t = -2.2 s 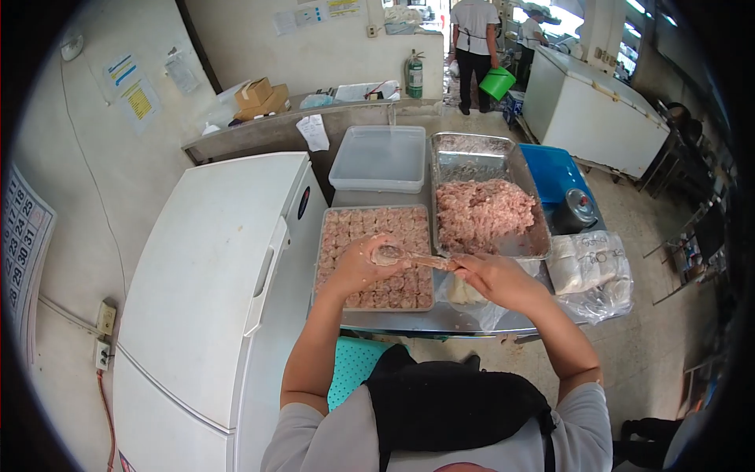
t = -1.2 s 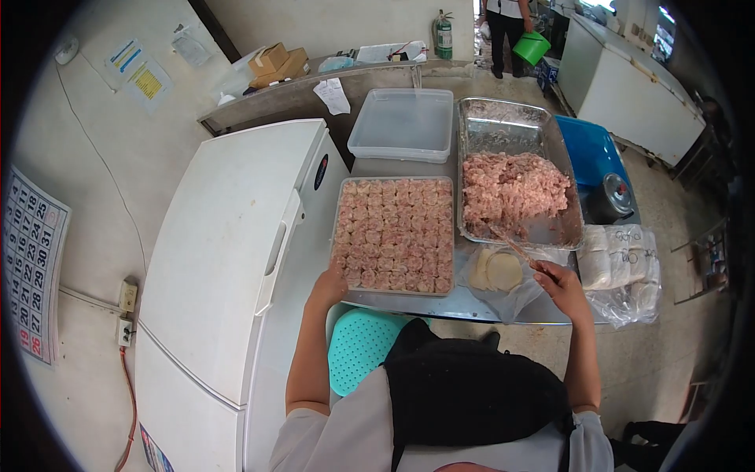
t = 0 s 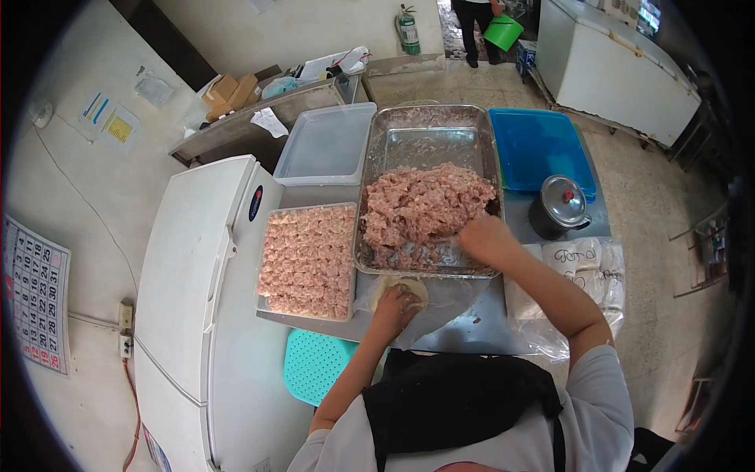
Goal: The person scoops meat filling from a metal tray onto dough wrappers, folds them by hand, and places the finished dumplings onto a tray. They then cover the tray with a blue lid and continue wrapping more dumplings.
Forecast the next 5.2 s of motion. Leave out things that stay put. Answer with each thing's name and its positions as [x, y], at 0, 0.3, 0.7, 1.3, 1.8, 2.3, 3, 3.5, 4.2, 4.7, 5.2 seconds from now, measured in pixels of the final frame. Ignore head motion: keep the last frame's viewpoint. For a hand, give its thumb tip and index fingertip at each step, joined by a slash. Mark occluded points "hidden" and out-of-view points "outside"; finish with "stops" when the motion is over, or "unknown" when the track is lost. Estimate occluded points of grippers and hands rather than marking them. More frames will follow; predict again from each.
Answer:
flat filling spatula: [446, 241] [414, 250] [411, 262] [415, 240] [471, 227] [455, 236] [438, 244] [383, 248] [386, 264] [397, 282] [405, 271]
meat dumpling in round wrapper: hidden [380, 293] [334, 259] [368, 226] [389, 214] [415, 235] [405, 243] [330, 253] [257, 294] [259, 295] hidden
left hand: [415, 308]/[417, 297] [383, 293]/[386, 287] [322, 254]/[330, 243] [330, 202]/[374, 194] [386, 218]/[385, 192] [431, 246]/[424, 219] [430, 259]/[427, 226] [347, 267]/[341, 237] [257, 306]/[251, 287] [259, 300]/[258, 278] [257, 292]/[257, 284]
right hand: [464, 251]/[469, 250] [425, 259]/[434, 259] [412, 269]/[421, 273] [426, 260]/[428, 248] [479, 237]/[475, 234] [485, 252]/[478, 239] [477, 263]/[470, 252] [395, 278]/[401, 266] [365, 302]/[370, 296] [374, 320]/[376, 315] [392, 309]/[395, 298]

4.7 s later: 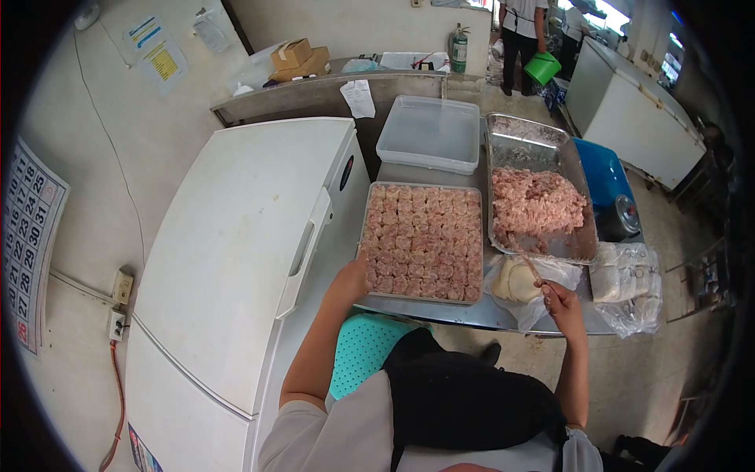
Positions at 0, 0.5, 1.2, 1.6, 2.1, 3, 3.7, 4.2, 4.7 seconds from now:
flat filling spatula: [528, 263] [539, 253] [571, 244] stops
blue plastic lid: [603, 175] [603, 175] [603, 175] [596, 177] [616, 176] [418, 215] [422, 237] [425, 244] [423, 234]
left hand: [364, 279]/[366, 253] [376, 268]/[375, 258] [520, 261]/[506, 238] [505, 271]/[499, 252] [479, 284]/[474, 266] [355, 209]/[351, 204] [362, 236]/[362, 224] [375, 176]/[375, 178] [367, 204]/[361, 187]
right hand: [544, 288]/[537, 286] [564, 274]/[560, 267] [639, 205]/[639, 196] [632, 213]/[632, 213] [648, 194]/[644, 198] [482, 265]/[460, 252] [450, 196]/[461, 181] [447, 197]/[463, 182] [443, 222]/[460, 195]

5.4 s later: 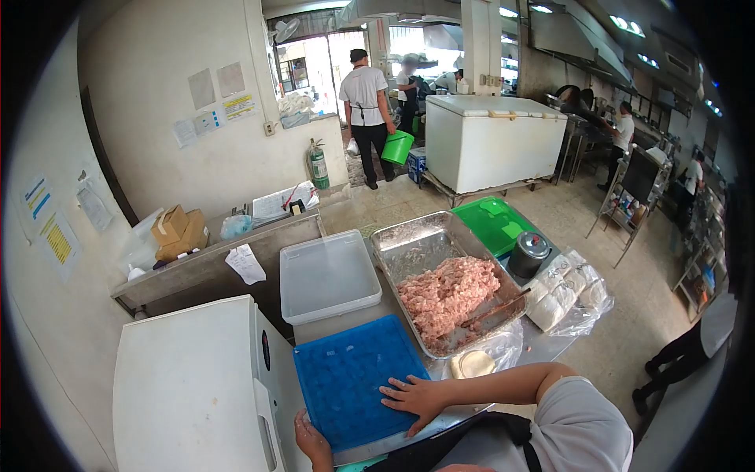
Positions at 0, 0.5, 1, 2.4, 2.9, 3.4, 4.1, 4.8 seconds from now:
clear plastic container: [329, 276] [329, 276] [329, 276] [329, 276] [323, 267] [348, 254] [379, 215] [367, 386]
clear plastic container: hidden hidden hidden [325, 284] [316, 276] [334, 264] [324, 286] [324, 286]
left hand: [304, 423]/[303, 413] [305, 423]/[303, 412] [305, 421]/[299, 412] [313, 402]/[292, 392] [349, 290]/[333, 258] [371, 265]/[361, 244] [310, 329]/[293, 314] [269, 392]/[276, 375]
right hand: [413, 435]/[385, 399] [403, 433]/[384, 403] [402, 429]/[386, 403] [374, 304]/[372, 298] [352, 252]/[353, 258] [371, 251]/[373, 259] [423, 208]/[417, 215] [436, 383]/[453, 370]

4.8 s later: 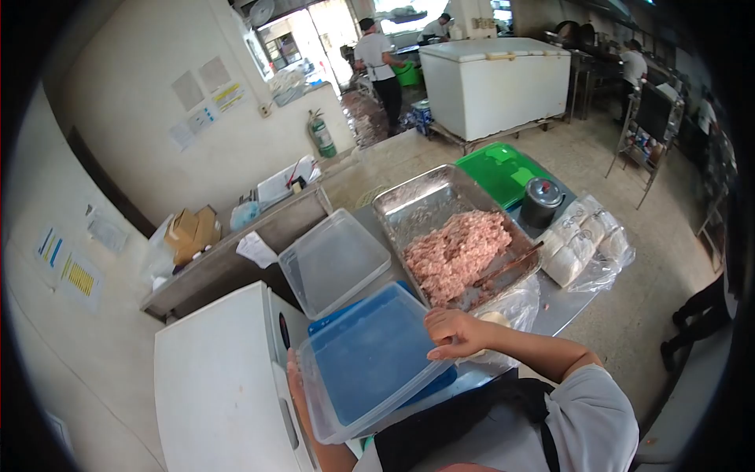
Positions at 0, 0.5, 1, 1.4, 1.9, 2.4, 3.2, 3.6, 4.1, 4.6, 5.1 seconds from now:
flat filling spatula: [511, 264] [511, 264] [511, 264] [499, 272] [519, 246] [509, 277] [506, 276] [521, 271] [497, 313] [496, 289] [521, 313]
stack of dough wrappers: [493, 320] [493, 320] [493, 320] [493, 320] [493, 320] [493, 320] [493, 320] [493, 320] [512, 315] stops
clear plastic sheet: [516, 309] [516, 309] [516, 309] [516, 309] [516, 309] [514, 323] [515, 329] [518, 322] [499, 327] [519, 327] [533, 312]
left hand: [282, 375]/[290, 356] [315, 357]/[302, 343] [321, 357]/[305, 345] [452, 349]/[450, 336] [493, 327]/[488, 322] [485, 337]/[476, 331] [486, 339]/[476, 328] [488, 338]/[480, 326] [518, 340]/[507, 325] [487, 345]/[478, 331] [498, 335]/[490, 326]
right hand: [433, 359]/[451, 344] [426, 384]/[437, 373] [437, 387]/[444, 378] [510, 268]/[507, 259] [534, 236]/[533, 236] [533, 266]/[532, 266] [526, 262]/[527, 263] [540, 254]/[539, 251] [529, 313]/[517, 298] [528, 291]/[517, 279] [553, 302]/[548, 298]

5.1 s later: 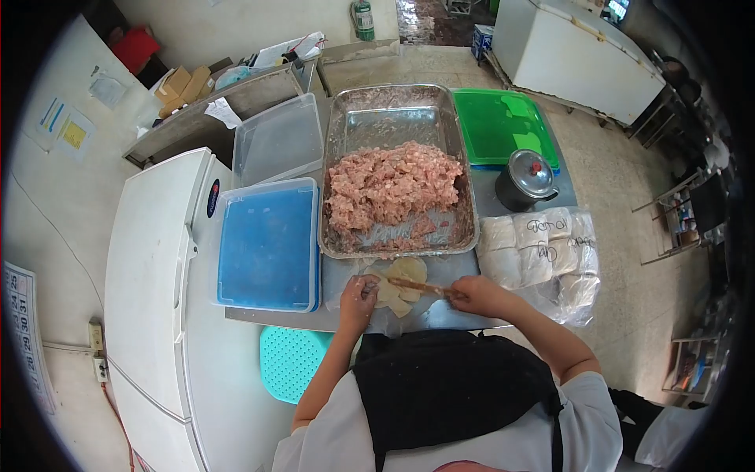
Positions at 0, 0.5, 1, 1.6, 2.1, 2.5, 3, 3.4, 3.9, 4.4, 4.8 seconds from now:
flat filling spatula: [420, 287] [421, 209] [430, 218] [414, 246] [422, 216] [408, 217] [411, 217] [427, 214] [424, 197] [431, 210] [370, 222]
meat dumpling in round wrapper: hidden hidden hidden [378, 273] [378, 251] [359, 211] [357, 206] [390, 213] [387, 207] [388, 213] [323, 224]
left hand: [377, 294]/[374, 280] [418, 280]/[413, 269] [362, 278]/[365, 274] [366, 264]/[374, 261] [360, 241]/[371, 232] [325, 200]/[354, 181] [324, 188]/[360, 177] [413, 220]/[400, 174] [404, 216]/[390, 194] [414, 231]/[405, 202] [344, 244]/[337, 218]
right hand: [456, 301]/[455, 293] [442, 215]/[444, 212] [452, 218]/[461, 220] [433, 243]/[443, 247] [441, 222]/[440, 235] [435, 230]/[435, 220] [439, 232]/[436, 218] [475, 231]/[463, 223] [458, 208]/[456, 201] [471, 229]/[460, 216] [425, 238]/[420, 222]

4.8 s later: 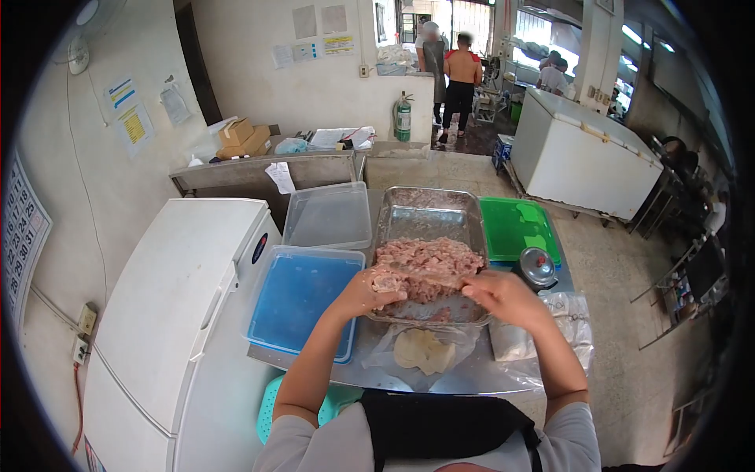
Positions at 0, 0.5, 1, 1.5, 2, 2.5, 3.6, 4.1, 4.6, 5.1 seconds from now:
flat filling spatula: [431, 280] [440, 309] [452, 321] [449, 322] [474, 302] [418, 300] [438, 286] [470, 288] [455, 271] [463, 283]
meat dumpling in round wrapper: [387, 282] [327, 278] [358, 260] stops
meat dumpling in round wrapper: hidden hidden hidden hidden hidden [396, 346] [404, 284] [442, 284] [425, 279] [434, 284]
left hand: [404, 297]/[397, 280] [329, 288]/[326, 270] [361, 267]/[350, 237] [405, 316]/[402, 314] [413, 347]/[411, 342] [401, 349]/[399, 342] [383, 260]/[408, 255] [460, 295]/[456, 268] [444, 290]/[438, 279] [441, 290]/[435, 267]
right hand: [468, 292]/[464, 283] [447, 323]/[447, 317] [467, 341]/[466, 336] [474, 329]/[477, 328] [493, 303]/[495, 304] [430, 306]/[437, 309] [472, 302]/[468, 289] [499, 300]/[491, 297] [480, 290]/[477, 279] [491, 292]/[486, 282]

